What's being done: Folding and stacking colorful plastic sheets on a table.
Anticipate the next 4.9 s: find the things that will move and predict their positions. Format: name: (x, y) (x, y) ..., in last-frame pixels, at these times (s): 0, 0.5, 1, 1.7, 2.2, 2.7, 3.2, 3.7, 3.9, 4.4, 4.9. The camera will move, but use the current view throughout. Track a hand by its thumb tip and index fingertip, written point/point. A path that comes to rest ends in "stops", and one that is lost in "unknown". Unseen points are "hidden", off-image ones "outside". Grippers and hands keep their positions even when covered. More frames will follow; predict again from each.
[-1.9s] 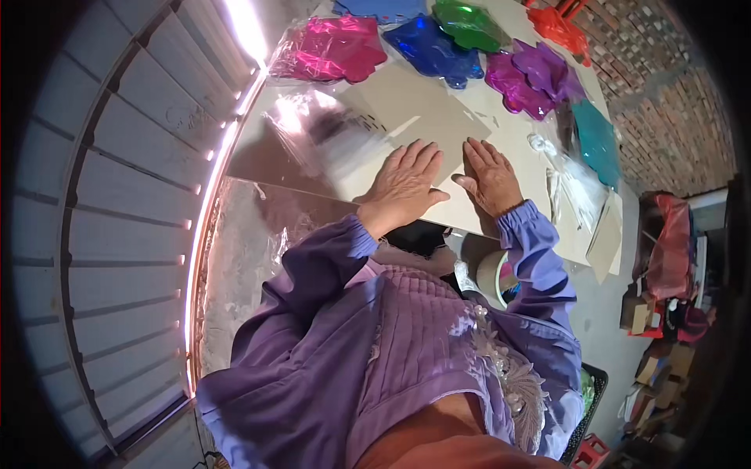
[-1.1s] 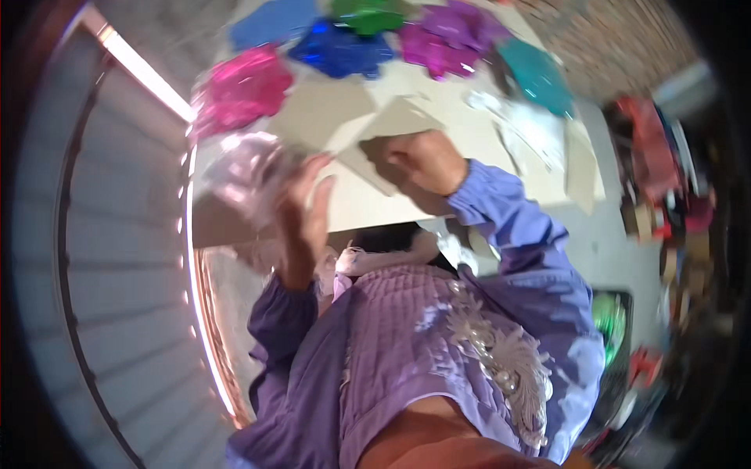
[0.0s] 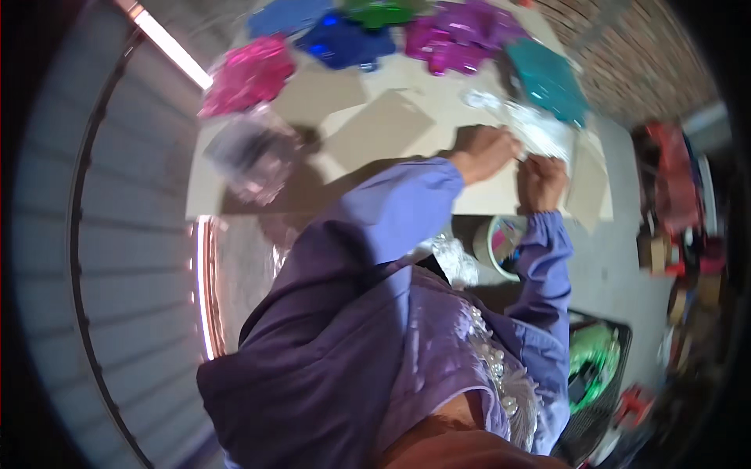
pink foil sheet: (250, 74) (250, 74) (250, 74) (245, 77) (243, 75) (236, 73) (379, 24) (408, 140) (406, 144) (411, 150) (414, 157)
left hand: (511, 154)/(507, 150) (406, 172)/(401, 146) (301, 196)/(298, 182) (294, 115)/(291, 99) (304, 96)/(293, 80) (321, 98)/(301, 97) (319, 71)/(314, 66) (367, 140)/(365, 124) (372, 128)/(365, 97) (417, 168)/(422, 122) (397, 166)/(405, 128)
right hand: (531, 162)/(530, 156) (465, 113)/(458, 102) (299, 87)/(289, 82) (284, 78)/(284, 77) (286, 71)/(286, 69) (279, 63)/(280, 63) outside (362, 219)/(353, 183) (409, 184)/(413, 150) (502, 159)/(500, 145) (452, 106)/(447, 101)

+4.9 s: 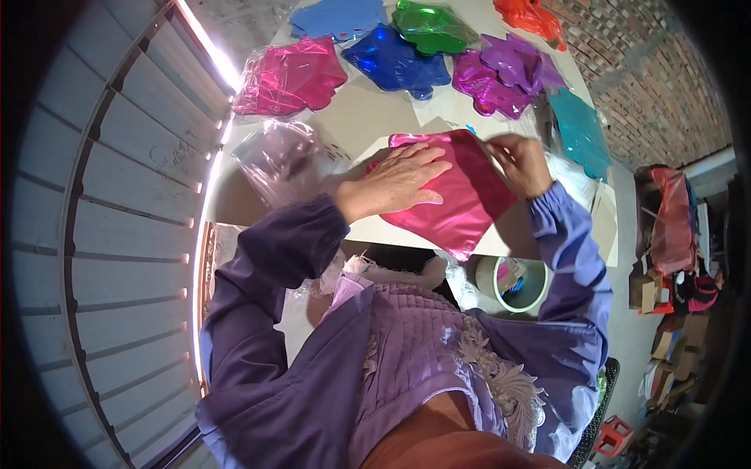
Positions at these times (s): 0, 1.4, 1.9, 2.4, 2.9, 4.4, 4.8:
light blue foil sheet: (337, 16) (334, 15) outside outside (465, 160) (442, 186) (440, 181)
left hand: (436, 201)/(448, 164) (362, 50)/(361, 33) (371, 45)/(355, 41) (387, 57)/(416, 70) (442, 144)/(447, 132) (377, 146)/(390, 134) (377, 147)/(391, 135)
right hand: (494, 149)/(490, 144) (360, 25)/(366, 26) outside (463, 18)/(458, 14) (506, 214)/(497, 190) (452, 232)/(459, 206) (464, 209)/(470, 181)

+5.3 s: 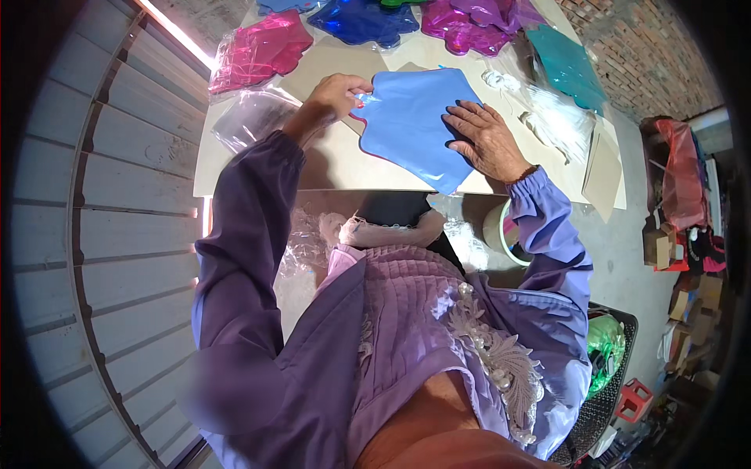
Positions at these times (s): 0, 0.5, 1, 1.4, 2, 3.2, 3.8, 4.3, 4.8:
dark blue foil sheet: (364, 20) (364, 20) (364, 20) (364, 20) (358, 19) (355, 16) (357, 15) (391, 65) (463, 152)
left hand: (357, 103)/(371, 89) (370, 94)/(376, 76) (430, 135)/(432, 102) (439, 139)/(439, 103) (413, 73)/(416, 50) (381, 49)/(386, 38) (405, 62)/(381, 63) (392, 62)/(428, 72) (420, 144)/(424, 133)
right hand: (452, 145)/(450, 115) (456, 144)/(450, 116) (442, 95)/(435, 79) (403, 46)/(396, 35) (399, 20)/(396, 15) (401, 32)/(402, 30) (396, 43)/(400, 43) (412, 101)/(408, 92) (504, 142)/(498, 139)

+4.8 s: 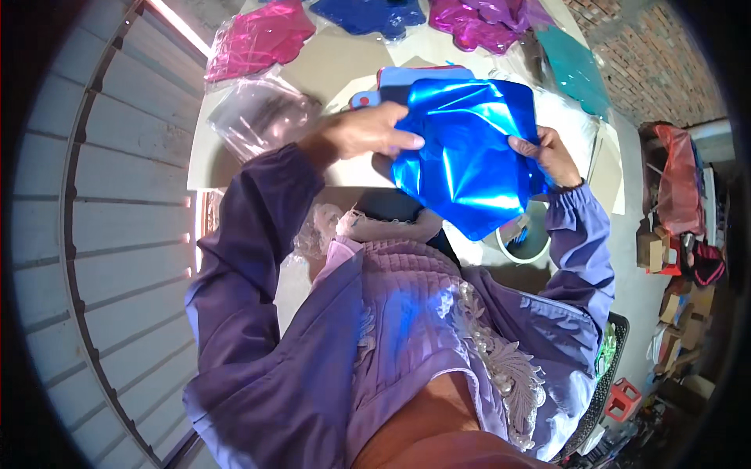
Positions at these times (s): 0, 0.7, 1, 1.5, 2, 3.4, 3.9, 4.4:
dark blue foil sheet: (467, 152) (435, 127) (431, 126) (432, 125) (437, 127) (424, 120) stops
left hand: (424, 143)/(427, 130) (362, 96)/(363, 91) (364, 98)/(364, 90) (365, 100)/(365, 91) (439, 139)/(444, 100) (379, 54)/(382, 31) (407, 10)/outside (417, 7)/(410, 5)
right hand: (509, 143)/(502, 139) (480, 107)/(483, 100) (475, 106)/(477, 97) (480, 96)/(483, 73) (487, 97)/(487, 75) outside outside (409, 2)/(409, 2)

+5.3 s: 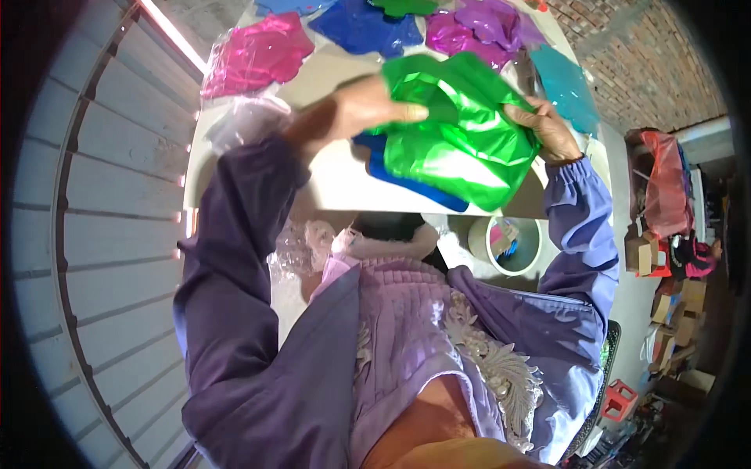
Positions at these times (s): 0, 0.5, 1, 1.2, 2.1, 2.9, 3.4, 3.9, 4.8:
green foil sheet: (460, 129) (431, 148) (435, 144) (448, 146) (469, 199) stops
magenta foil sheet: (460, 39) (460, 39) (460, 39) (460, 39) (460, 39) (460, 39) (460, 39) (460, 39) (476, 61)
left hand: (435, 109)/(447, 91) (372, 119)/(373, 98) (371, 124)/(371, 99) (424, 121)/(428, 90) (467, 190)/(474, 152) unknown
right hand: (508, 106)/(498, 104) (495, 131)/(497, 126) (494, 128)/(496, 122) (492, 125)/(497, 123) (487, 101)/(487, 94) (479, 101)/(489, 93) (484, 98)/(498, 82) (485, 97)/(493, 81) (491, 80)/(496, 77)

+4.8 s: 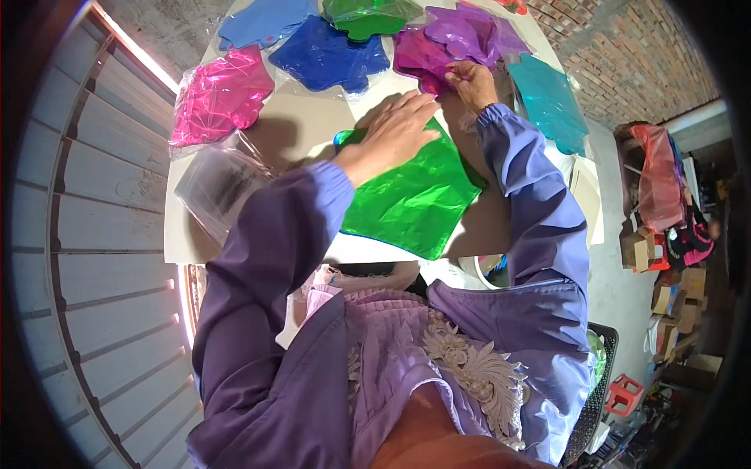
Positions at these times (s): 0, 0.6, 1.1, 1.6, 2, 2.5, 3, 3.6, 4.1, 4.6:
magenta foil sheet: (425, 61) (422, 55) (421, 57) (421, 57) (425, 53) (427, 64) (410, 105) (423, 201) (395, 170) (393, 170)
left hand: (438, 134)/(438, 103) (426, 111)/(425, 96) (434, 113)/(423, 95) (428, 115)/(419, 106) (437, 102)/(432, 96) (428, 124)/(432, 110) (406, 115)/(421, 112) (364, 184)/(370, 162) (328, 161)/(322, 134) (429, 189)/(430, 147)
right hand: (441, 75)/(447, 72) (440, 97)/(434, 82) (445, 91)/(441, 80) (439, 93)/(436, 89) (451, 83)/(451, 77) (397, 99)/(397, 93) (405, 163)/(399, 149) (477, 189)/(475, 194) (452, 148)/(458, 141) (453, 146)/(457, 141)

